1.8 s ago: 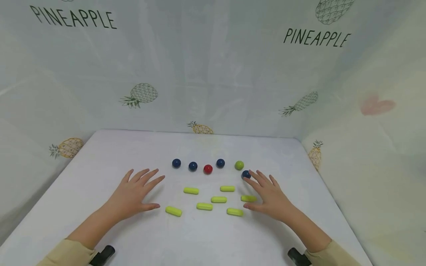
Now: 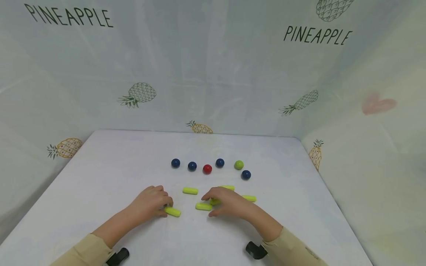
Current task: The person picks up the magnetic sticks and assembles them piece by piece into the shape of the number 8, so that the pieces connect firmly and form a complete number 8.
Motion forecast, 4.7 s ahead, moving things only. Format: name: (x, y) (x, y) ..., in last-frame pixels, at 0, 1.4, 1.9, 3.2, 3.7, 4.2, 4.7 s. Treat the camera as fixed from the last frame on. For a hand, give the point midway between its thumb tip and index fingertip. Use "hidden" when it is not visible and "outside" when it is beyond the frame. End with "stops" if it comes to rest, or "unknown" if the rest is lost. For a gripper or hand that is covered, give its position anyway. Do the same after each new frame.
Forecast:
yellow-green magnetic stick: (172, 211) (177, 179) (178, 173) stops
left hand: (167, 216) (172, 182) (174, 177) stops
right hand: (206, 212) (190, 181) (190, 172) (190, 168) (190, 168) (191, 171) (189, 175)

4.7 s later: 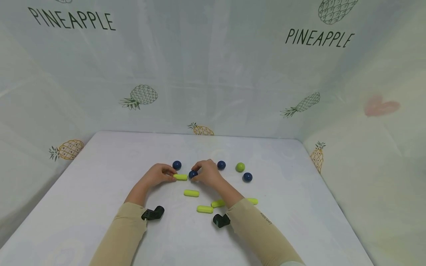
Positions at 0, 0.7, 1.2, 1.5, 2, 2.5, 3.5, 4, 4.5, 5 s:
dark blue magnetic ball: (176, 166) (176, 166) (176, 166) (176, 166) (176, 166) (177, 165) (171, 167) (168, 172) stops
left hand: (175, 179) (176, 178) (175, 176) (170, 169) (174, 165) (177, 166) (170, 168) (168, 173) stops

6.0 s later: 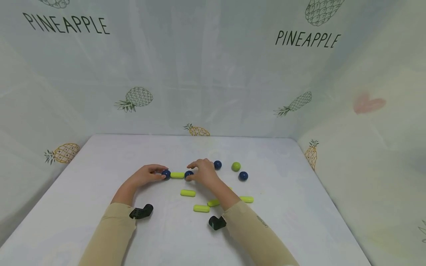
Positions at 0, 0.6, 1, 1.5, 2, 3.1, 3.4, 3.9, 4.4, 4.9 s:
yellow-green magnetic stick: (188, 193) (188, 193) (188, 193) (187, 192) (186, 191) (172, 190) (170, 189) (167, 188) stops
right hand: (185, 175) (186, 185) (185, 192) (184, 196) (183, 195) (168, 190) (166, 188) stops

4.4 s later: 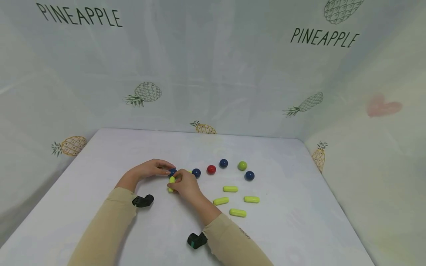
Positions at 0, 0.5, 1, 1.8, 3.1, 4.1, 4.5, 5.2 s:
yellow-green magnetic stick: (187, 171) (187, 171) (187, 171) (187, 173) (196, 164) stops
dark blue magnetic ball: (196, 173) (196, 173) (196, 173) (198, 172) (206, 161) stops
dark blue magnetic ball: (172, 173) (173, 173) (174, 173) (175, 173) (185, 165) stops
yellow-green magnetic stick: (171, 185) (172, 185) (172, 186) (174, 184) (186, 175) (188, 173) stops
red magnetic ball: (211, 170) (211, 170) (211, 170) hidden (210, 169) (206, 173) (201, 178) (194, 182)
left hand: (171, 173) (171, 172) (172, 173) (173, 173) (183, 164) stops
right hand: (170, 183) (171, 183) (179, 182) (197, 175) (209, 172) (204, 175) (199, 179) (192, 185)

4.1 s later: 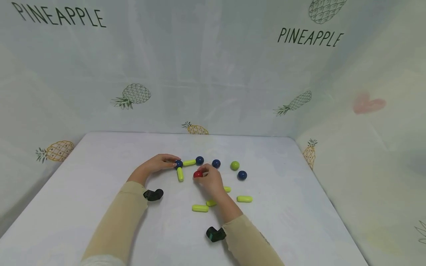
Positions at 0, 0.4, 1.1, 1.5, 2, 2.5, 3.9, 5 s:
red magnetic ball: (198, 174) (193, 179) (187, 184) (185, 184) (183, 184) (179, 184) stops
right hand: (196, 176) (191, 181) (184, 187) (183, 186) (182, 186) (188, 186) (197, 209) (195, 205)

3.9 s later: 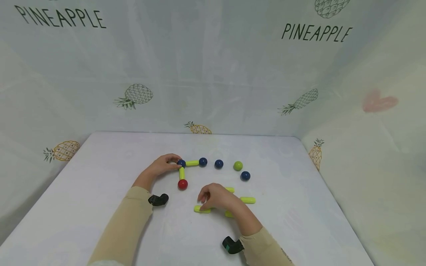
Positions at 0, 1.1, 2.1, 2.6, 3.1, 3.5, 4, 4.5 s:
yellow-green magnetic stick: (202, 209) (200, 204) (199, 194) (196, 188) (193, 186) stops
right hand: (199, 210) (197, 206) (196, 196) (192, 189) (190, 188) (190, 187) (193, 187) (199, 186)

